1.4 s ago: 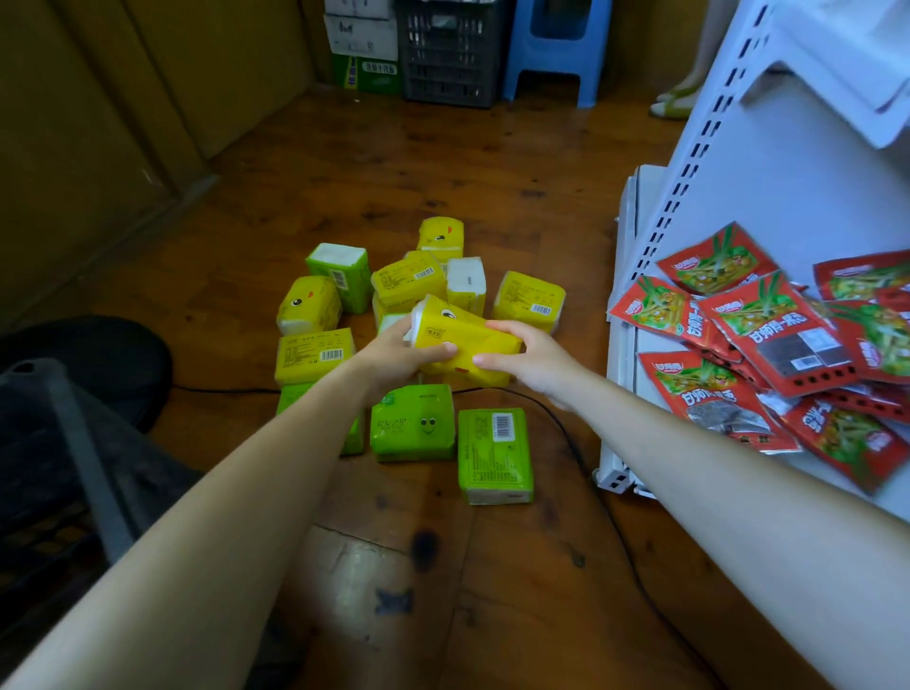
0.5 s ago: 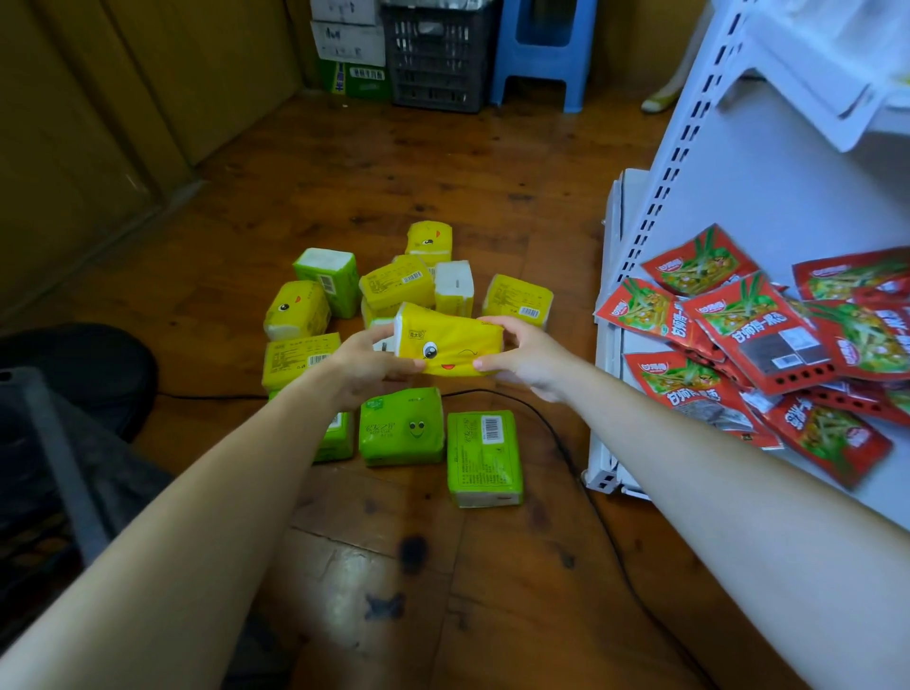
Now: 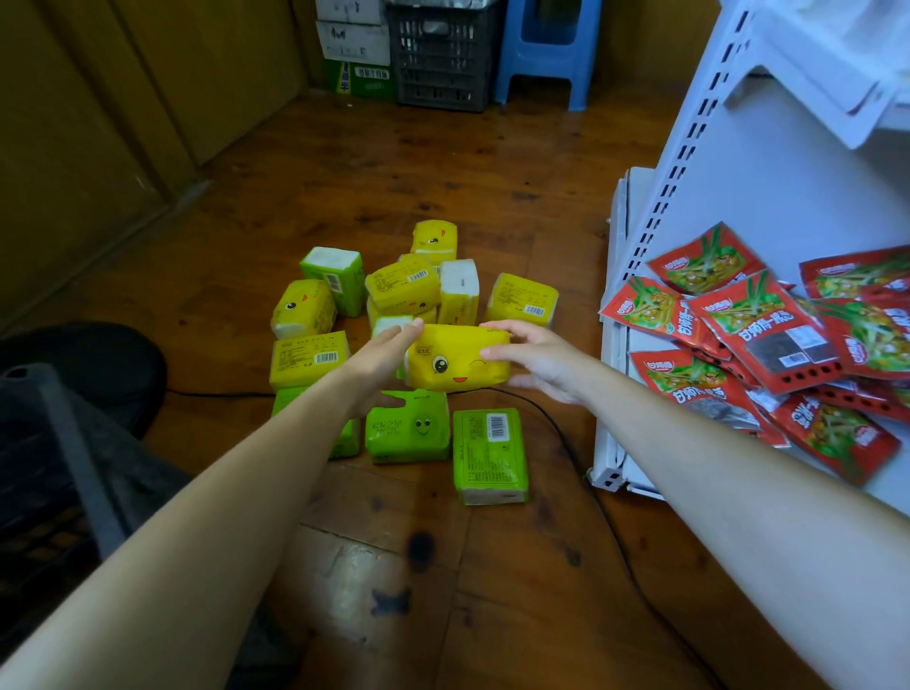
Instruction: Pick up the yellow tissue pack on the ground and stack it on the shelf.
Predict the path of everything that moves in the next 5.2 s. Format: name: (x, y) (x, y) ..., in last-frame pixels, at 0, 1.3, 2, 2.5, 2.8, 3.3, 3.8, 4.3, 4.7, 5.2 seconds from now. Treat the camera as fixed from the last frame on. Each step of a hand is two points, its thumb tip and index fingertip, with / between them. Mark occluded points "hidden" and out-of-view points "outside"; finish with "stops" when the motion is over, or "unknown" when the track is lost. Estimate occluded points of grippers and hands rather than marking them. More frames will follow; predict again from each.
yellow tissue pack: (456, 357) (489, 144) hidden hidden hidden outside outside stops
left hand: (423, 320)/(411, 323) (420, 127)/(425, 90) unknown
right hand: (479, 356)/(472, 329) (500, 173)/(530, 96) unknown

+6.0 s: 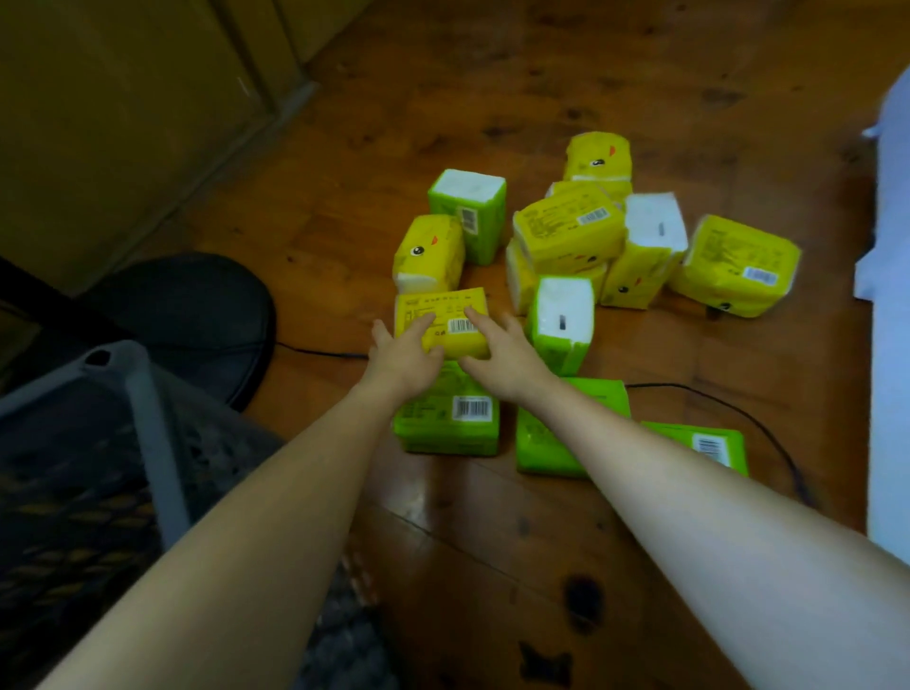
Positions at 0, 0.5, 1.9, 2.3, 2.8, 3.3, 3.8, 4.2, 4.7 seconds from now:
yellow tissue pack: (442, 322) (466, 319) hidden hidden hidden hidden hidden hidden hidden
left hand: (438, 345)/(426, 309) (460, 314)/(416, 278) unknown
right hand: (461, 357)/(469, 303) (474, 354)/(483, 307) outside unknown

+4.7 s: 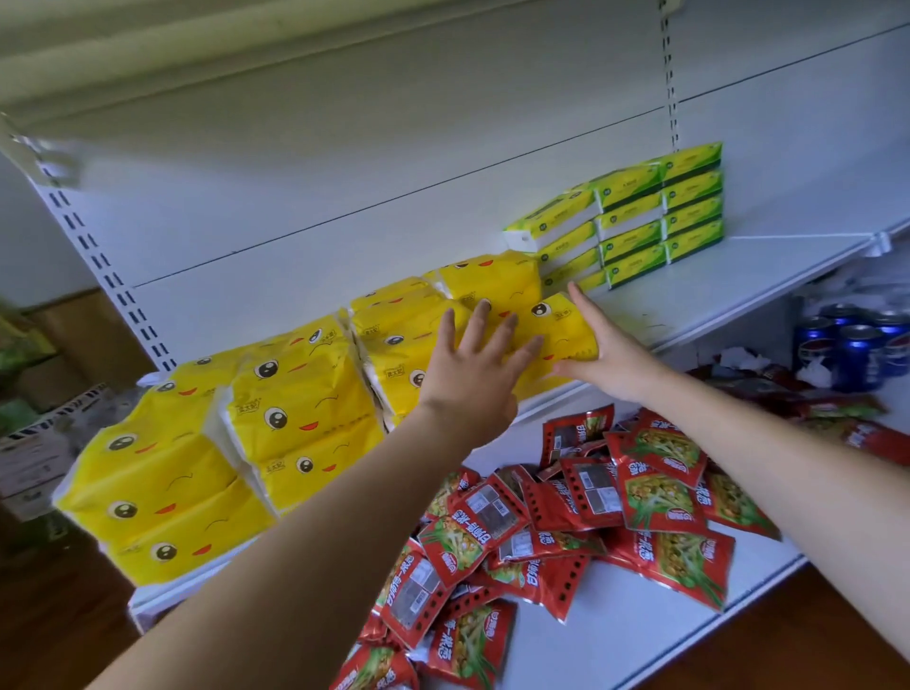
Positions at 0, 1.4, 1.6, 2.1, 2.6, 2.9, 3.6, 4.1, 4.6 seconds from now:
left hand: (525, 383)/(545, 316) outside outside outside outside outside outside outside outside
right hand: (544, 362)/(563, 277) outside outside outside outside outside outside outside outside

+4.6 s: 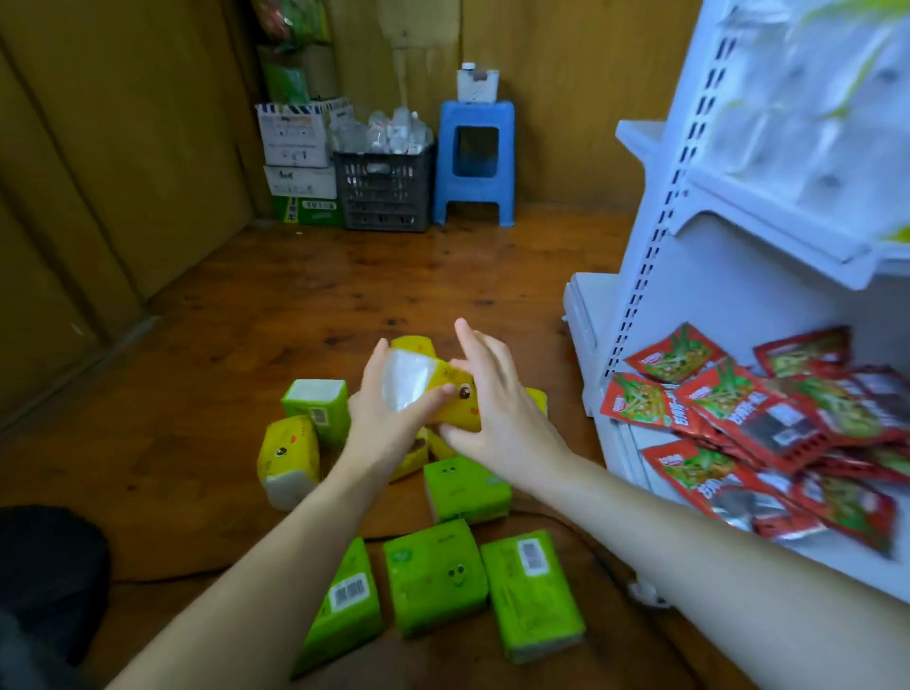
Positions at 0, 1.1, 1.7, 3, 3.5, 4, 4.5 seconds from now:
yellow tissue pack: (435, 391) outside hidden outside outside hidden hidden

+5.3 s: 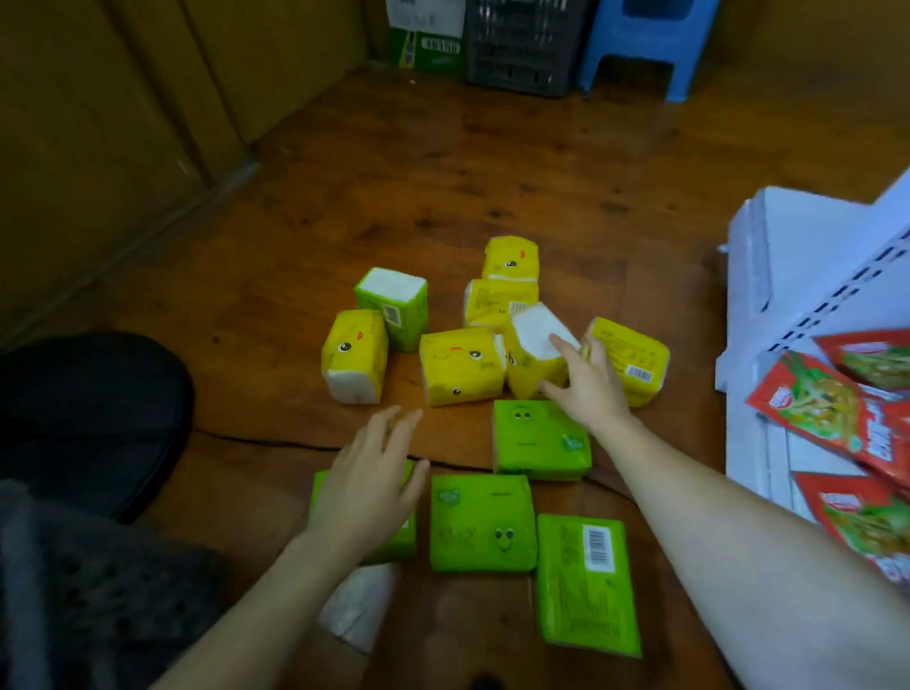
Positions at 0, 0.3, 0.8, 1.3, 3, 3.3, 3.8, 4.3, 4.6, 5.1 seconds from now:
yellow tissue pack: (537, 350) (534, 352) (557, 346) (438, 486) hidden hidden hidden hidden hidden hidden
left hand: (426, 463)/(414, 431) (431, 476)/(417, 438) (420, 461)/(405, 402) (413, 427)/(419, 404) unknown
right hand: (539, 381)/(554, 334) (545, 359)/(555, 347) (609, 318)/(605, 318) (430, 404)/(437, 410) unknown

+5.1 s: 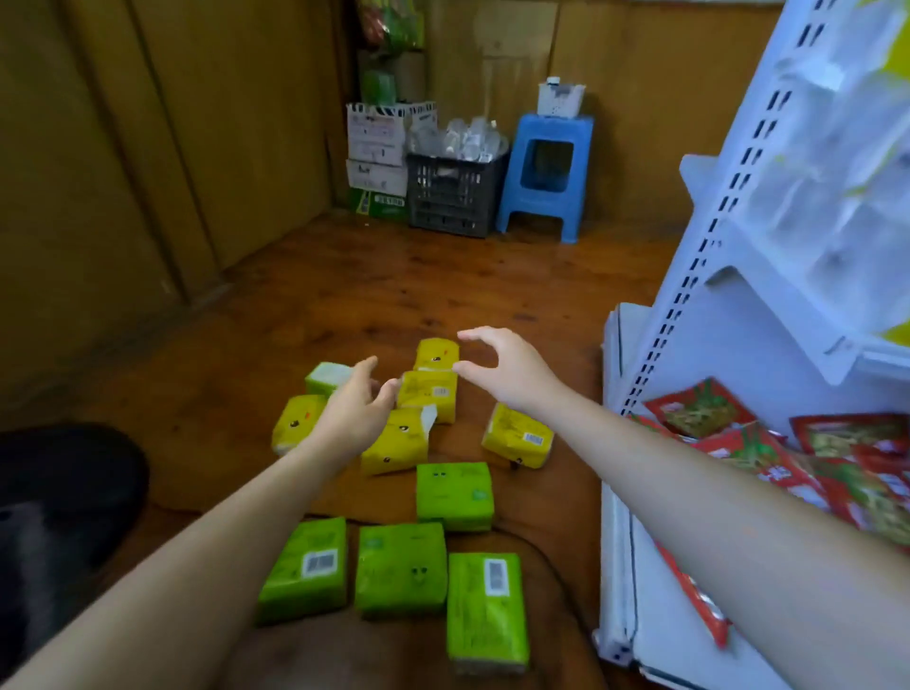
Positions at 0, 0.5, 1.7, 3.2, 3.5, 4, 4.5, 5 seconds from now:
yellow tissue pack: (519, 434) (518, 432) (463, 430) (494, 63) outside outside outside outside
left hand: (395, 379)/(374, 355) (466, 502)/(452, 469) (476, 463)/(436, 433) outside outside outside outside outside
right hand: (455, 363)/(456, 333) (510, 457)/(521, 432) (489, 460)/(499, 461) outside outside outside outside outside

